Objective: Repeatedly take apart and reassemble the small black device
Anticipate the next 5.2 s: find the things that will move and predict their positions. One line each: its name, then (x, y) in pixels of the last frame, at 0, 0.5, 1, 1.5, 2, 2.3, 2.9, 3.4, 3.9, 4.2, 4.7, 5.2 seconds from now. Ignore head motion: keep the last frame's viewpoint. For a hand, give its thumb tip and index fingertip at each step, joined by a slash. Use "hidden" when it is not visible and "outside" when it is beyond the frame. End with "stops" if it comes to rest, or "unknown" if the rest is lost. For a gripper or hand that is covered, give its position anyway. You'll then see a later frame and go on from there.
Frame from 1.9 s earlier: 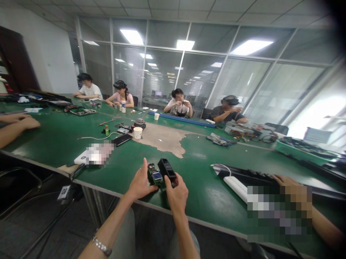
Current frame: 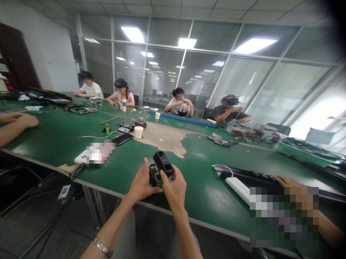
black plastic device cover: (163, 164) (167, 172) (167, 173) (162, 168) (156, 172) (157, 175) (167, 164) (166, 171) (167, 166) (158, 168) (156, 173) (156, 175)
left hand: (161, 190)/(146, 159) (160, 191)/(147, 159) (160, 190)/(146, 159) (159, 188)/(145, 158) (156, 185)/(145, 159) (154, 185)/(146, 160) (160, 189)/(145, 159) (157, 187)/(144, 159) (158, 189)/(145, 159) (158, 187)/(144, 158) stops
right hand: (164, 172)/(170, 166) (168, 178)/(175, 171) (169, 178)/(174, 172) (165, 173)/(169, 168) (158, 179)/(164, 171) (156, 182)/(166, 171) (169, 171)/(175, 165) (167, 177)/(175, 170) (169, 173)/(175, 168) (161, 174)/(166, 167) (158, 179)/(164, 170) (158, 179)/(163, 172)

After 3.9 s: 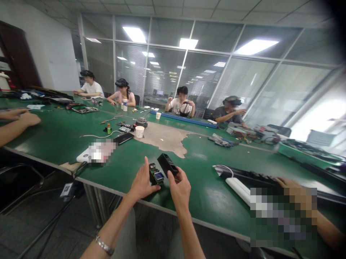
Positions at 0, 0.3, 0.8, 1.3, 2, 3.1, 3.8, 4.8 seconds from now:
black plastic device cover: (168, 165) (159, 167) (157, 172) (157, 174) (168, 171) (158, 167) (156, 174) (166, 171)
right hand: (171, 173)/(176, 168) (163, 174)/(167, 167) (159, 179)/(165, 170) (159, 179)/(164, 172) (169, 177)/(177, 171) (160, 172)/(165, 168) (156, 181)/(167, 171) (167, 176)/(175, 170)

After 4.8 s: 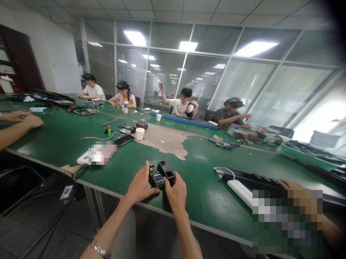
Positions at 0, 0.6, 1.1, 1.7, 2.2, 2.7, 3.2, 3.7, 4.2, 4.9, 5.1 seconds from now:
black plastic device cover: (166, 173) (169, 171) (158, 170) (156, 178) (157, 174) (169, 171) (168, 174) (168, 175) (163, 170) (158, 174) (157, 177)
right hand: (168, 178)/(175, 172) (170, 177)/(175, 172) (161, 174)/(165, 169) (156, 185)/(165, 174) (158, 180)/(163, 174) (171, 177)/(175, 172) (169, 180)/(178, 173) (170, 182)/(175, 174) (166, 176)/(170, 169) (160, 182)/(166, 171) (159, 185)/(165, 173)

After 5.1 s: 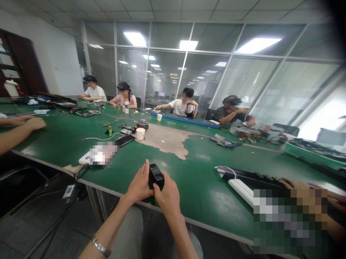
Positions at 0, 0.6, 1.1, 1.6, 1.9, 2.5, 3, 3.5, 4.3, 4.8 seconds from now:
black plastic device cover: (156, 176) (157, 174) (166, 168) (166, 172) (165, 172) (160, 168) (156, 172) (156, 176) (164, 165) (164, 170)
right hand: (158, 184)/(164, 172) (158, 180)/(163, 173) (168, 174)/(173, 169) (168, 178)/(177, 169) (168, 178)/(173, 169) (164, 175)/(169, 167) (158, 178)/(164, 169) (156, 182)/(166, 172) (166, 171)/(170, 166) (167, 174)/(171, 168)

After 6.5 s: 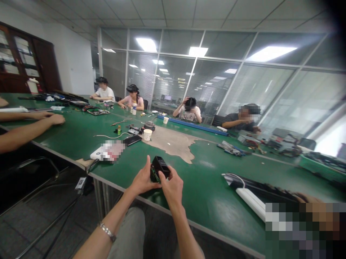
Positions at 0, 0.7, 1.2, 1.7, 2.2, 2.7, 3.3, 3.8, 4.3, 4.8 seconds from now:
black plastic device cover: (161, 168) (158, 173) (172, 165) (171, 172) (170, 172) (168, 164) (159, 172) (161, 167) (170, 170) (170, 171)
left hand: (161, 186)/(148, 156) (157, 185)/(150, 157) (162, 189)/(149, 157) (162, 187)/(149, 157) (162, 186)/(150, 156) (163, 188)/(150, 156) (151, 166)/(145, 155) (155, 179)/(147, 156) (162, 188)/(150, 156) (162, 187)/(151, 156)
right hand: (163, 172)/(167, 165) (158, 179)/(165, 170) (172, 171)/(178, 165) (171, 179)/(181, 170) (172, 179)/(175, 170) (171, 171)/(176, 164) (161, 178)/(165, 168) (163, 172)/(166, 166) (173, 175)/(176, 169) (173, 176)/(177, 171)

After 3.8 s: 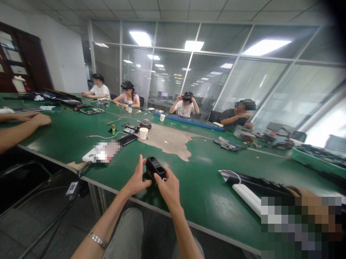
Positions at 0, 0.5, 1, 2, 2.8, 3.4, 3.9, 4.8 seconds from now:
black plastic device cover: (156, 168) (166, 170) (166, 171) (155, 170) (157, 167) (169, 172) (170, 173) (155, 172)
left hand: (151, 181)/(141, 157) (158, 189)/(145, 157) stops
right hand: (158, 174)/(161, 167) (169, 176)/(172, 169) (169, 177)/(173, 170) (157, 177)/(162, 168) (159, 173)/(163, 165) (171, 178)/(179, 170) (172, 178)/(176, 173) (158, 177)/(161, 169)

